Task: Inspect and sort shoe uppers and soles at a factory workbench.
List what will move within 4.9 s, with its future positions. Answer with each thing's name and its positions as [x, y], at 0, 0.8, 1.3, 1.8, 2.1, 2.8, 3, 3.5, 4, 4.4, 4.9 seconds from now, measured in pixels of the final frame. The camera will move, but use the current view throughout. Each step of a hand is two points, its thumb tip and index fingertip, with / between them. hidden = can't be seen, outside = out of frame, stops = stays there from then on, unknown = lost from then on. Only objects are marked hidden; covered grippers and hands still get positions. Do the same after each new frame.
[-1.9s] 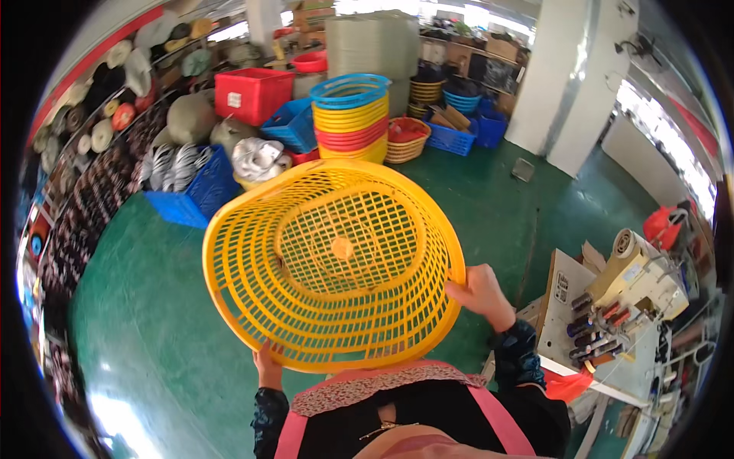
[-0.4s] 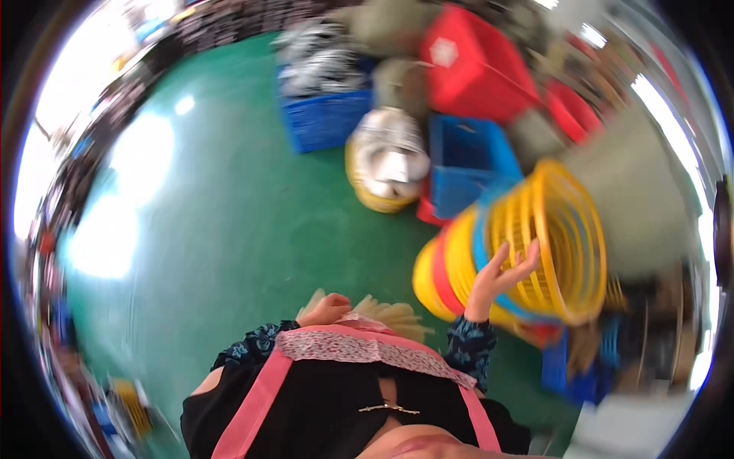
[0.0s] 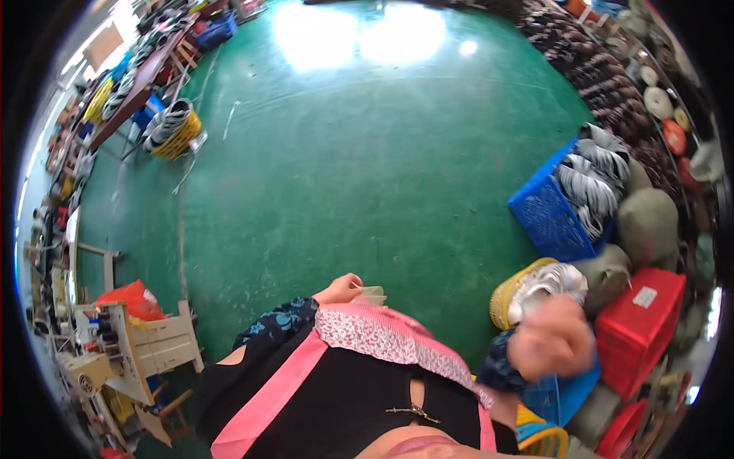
black shoe upper with white trim: hidden hidden hidden hidden [143, 69] [143, 69] [143, 69] [143, 69] [237, 153] [287, 181] [284, 282]
small stack of black shoe uppers: hidden hidden hidden [166, 45] [166, 45] [166, 45] [166, 45] [166, 45] [290, 75] [380, 127] [318, 186]
left hand: [361, 289]/[360, 283] [336, 358]/[337, 359] [374, 340]/[375, 343] [312, 270]/[309, 269] [365, 301]/[364, 305] [241, 276]/[239, 274] [274, 271]/[272, 270] [287, 257]/[285, 256] [236, 160]/[245, 162] [266, 163]/[260, 165] [299, 304]/[297, 293]
right hand: [559, 339]/[553, 316] [662, 158]/[644, 165] [399, 160]/[397, 158] [463, 207]/[466, 208] [354, 123]/[355, 121] [442, 221]/[447, 220] [415, 195]/[419, 194] [263, 134]/[262, 137] [294, 80]/[295, 91] [341, 139]/[340, 137] [357, 177]/[344, 176]

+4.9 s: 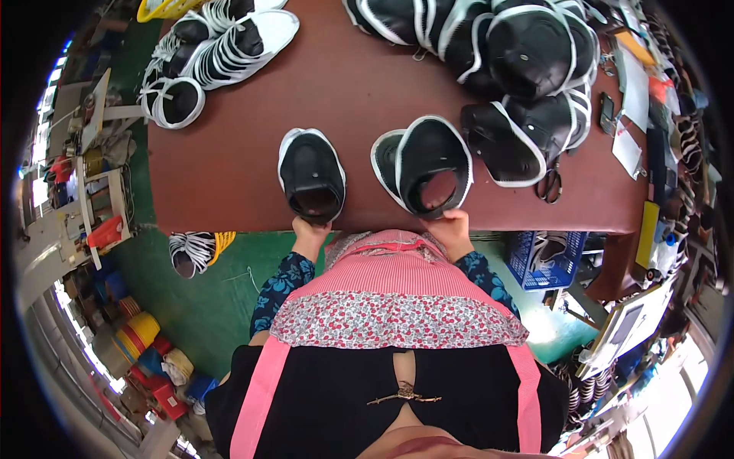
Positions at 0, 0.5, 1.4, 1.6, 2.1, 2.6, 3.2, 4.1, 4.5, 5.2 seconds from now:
black-handled scissors: [549, 181] [549, 181] [549, 181] [549, 181] [549, 181] [549, 181] [528, 194] [486, 218] [496, 205] [477, 207]
small grey rubber block: hidden hidden hidden hidden hidden [431, 175] [410, 193] stops
black shoe upper with white trim: [312, 174] [285, 186] [285, 186] [285, 186] [285, 186] [285, 186] [285, 186] [339, 190] stops
small stack of black shoe uppers: [423, 166] [338, 168] stops
black shoe upper with white trim: [502, 142] [467, 142] [376, 147] [367, 147] [365, 147] [328, 176] [363, 160] [415, 161] stops
left hand: [299, 203]/[309, 198] [290, 210]/[288, 206] [364, 207]/[355, 189] [372, 194]/[355, 173] [383, 193]/[373, 189] [343, 205]/[346, 201] [387, 202]/[385, 194] [343, 214]/[348, 201] [329, 167]/[330, 166] [320, 155]/[319, 157]
right hand: [449, 215]/[445, 201] [472, 183]/[497, 172] [432, 130]/[436, 127] [489, 171]/[491, 168] [553, 142]/[562, 147] [437, 188]/[448, 180] [530, 190]/[543, 196] [490, 217]/[499, 218] [526, 187]/[534, 183] [477, 218]/[487, 212]

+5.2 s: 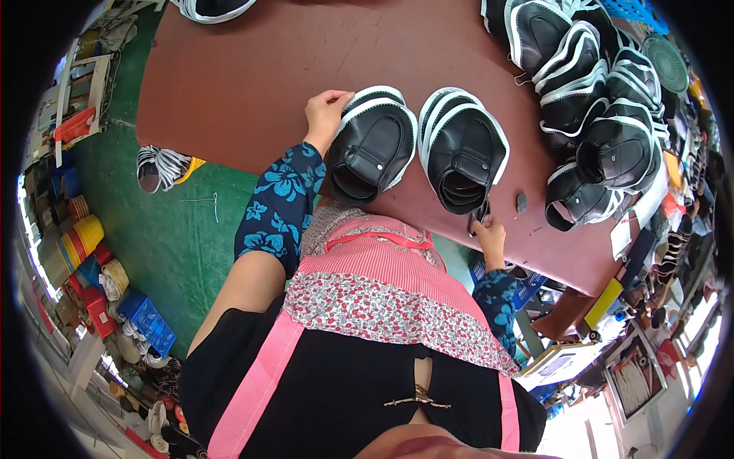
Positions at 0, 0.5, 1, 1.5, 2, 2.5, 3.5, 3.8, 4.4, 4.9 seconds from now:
black-handled scissors: [481, 215] [426, 141] [400, 119] [540, 177] [543, 167] stops
small grey rubber block: [521, 203] [521, 203] [523, 196] [524, 192] [525, 190] [548, 201] [448, 141] [449, 169] [450, 170] [523, 179]
black shoe upper with white trim: [372, 147] [372, 147] [372, 147] [372, 147] [372, 147] [389, 136] [406, 140] [410, 143] [350, 158] [381, 37]
black shoe upper with white trim: [467, 156] [467, 156] [467, 156] [467, 156] [483, 137] [510, 156] stops
left hand: [351, 95]/[348, 97] [358, 102]/[351, 110] [370, 101]/[363, 107] [340, 108]/[342, 104] [449, 197]/[460, 183] [389, 189]/[396, 147] [390, 207]/[389, 185] [387, 210]/[384, 201] [351, 201]/[343, 189] [373, 77]/[366, 55]
right hand: [474, 223]/[484, 221] [430, 164]/[451, 147] [410, 138]/[429, 117] [521, 181]/[533, 178] [506, 192]/[520, 193] [528, 193]/[533, 189] [446, 144]/[446, 153] [447, 169]/[434, 172] [438, 160]/[428, 161] [516, 174]/[510, 171]

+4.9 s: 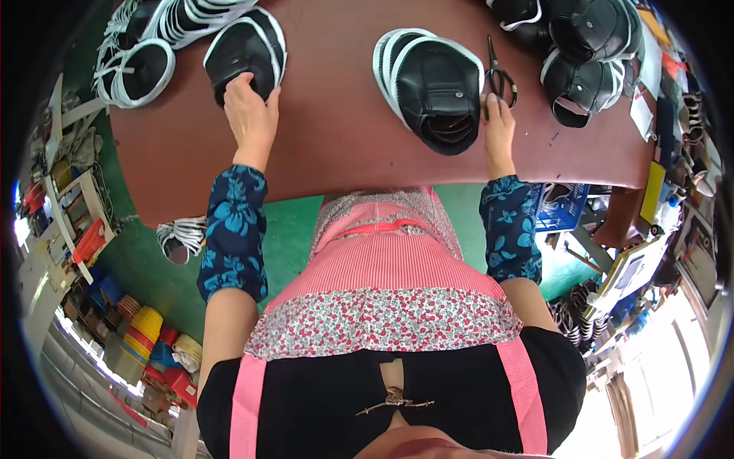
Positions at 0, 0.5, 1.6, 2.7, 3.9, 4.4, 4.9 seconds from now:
small grey rubber block: [486, 104] [440, 108] [412, 106] [437, 117] hidden hidden hidden
black shoe upper with white trim: [439, 95] [439, 95] [345, 105] [203, 94] [191, 105] stops
tall stack of black shoe uppers: [594, 25] [594, 25] [594, 25] [594, 25] outside outside outside
left hand: [285, 88]/[263, 74] [337, 115]/[333, 123] [374, 157]/[361, 146] [233, 131]/[224, 121] [489, 61]/[492, 36] [492, 48]/[487, 35] [507, 55]/[504, 45]
right hand: [490, 99]/[483, 98] [442, 101]/[432, 105] [407, 100]/[402, 109] [436, 102]/[430, 112] [594, 17]/[580, 7] outside outside

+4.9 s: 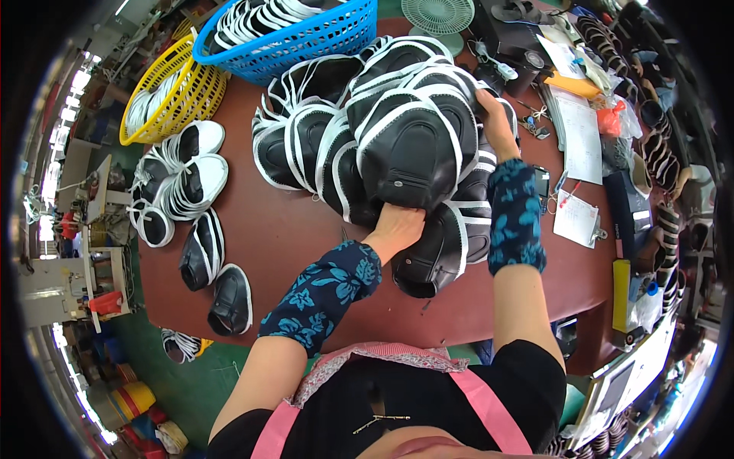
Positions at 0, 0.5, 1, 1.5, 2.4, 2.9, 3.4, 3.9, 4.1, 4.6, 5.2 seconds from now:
small grey rubber block: hidden hidden [358, 263] [334, 281] [356, 283] [351, 279] [338, 282] [361, 279] [360, 280] [358, 277] [362, 270]
tall stack of black shoe uppers: [415, 138] [324, 204] [284, 269] [294, 274] stops
black shoe upper with white trim: hidden hidden [284, 278] [252, 308] [231, 287] [223, 292] stops
black shoe upper with white trim: hidden hidden hidden [214, 296] [214, 296] [214, 296] [234, 307] [212, 241] [183, 242] [197, 240] [197, 240]
black shoe upper with white trim: hidden hidden hidden hidden hidden hidden [308, 280] [308, 280] [308, 280] [308, 280] [279, 295]
left hand: [420, 220]/[417, 211] [360, 292]/[368, 269] [308, 310]/[303, 304] [250, 312]/[265, 309] [241, 319]/[232, 310] [260, 314]/[244, 313] [278, 332]/[284, 324] [244, 257]/[236, 257] [213, 247]/[205, 247] [226, 252]/[220, 251] [268, 319]/[276, 308]
right hand: [477, 91]/[464, 88] [390, 94]/[374, 98] [350, 259]/[352, 262] [321, 283]/[331, 284] [345, 283]/[350, 286] [339, 281]/[343, 283] [327, 284]/[333, 280] [349, 281]/[352, 281] [348, 279]/[351, 279] [347, 276]/[349, 278] [350, 267]/[351, 268]

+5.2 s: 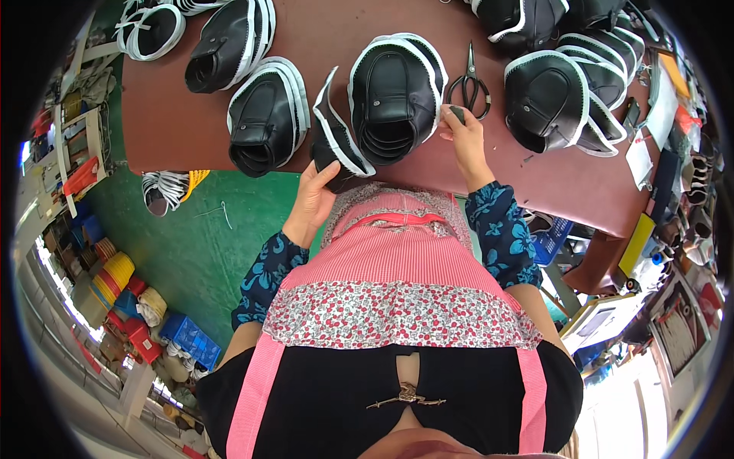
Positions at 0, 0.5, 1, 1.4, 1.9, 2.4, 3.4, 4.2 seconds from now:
small grey rubber block: [456, 115] [427, 100] [440, 80] [424, 118] [427, 91] [366, 103] [458, 118] [437, 97]
black shoe upper with white trim: [337, 129] [370, 116] [383, 114] [392, 115] [387, 112] [394, 119] [259, 129] [252, 124]
black shoe upper with white trim: hidden hidden hidden hidden hidden hidden [388, 108] [330, 123]
left hand: [332, 163]/[337, 147] [407, 159]/[390, 159] [413, 160]/[400, 158] [422, 160]/[405, 159] [422, 158]/[405, 159] [430, 161]/[419, 158] [276, 158]/[260, 152] [355, 167]/[352, 160]
right hand: [445, 108]/[440, 108] [414, 98]/[424, 98] [424, 83]/[432, 86] [423, 108]/[431, 108] [414, 90]/[428, 92] [362, 100]/[370, 90] [449, 112]/[445, 118] [430, 89]/[426, 99]

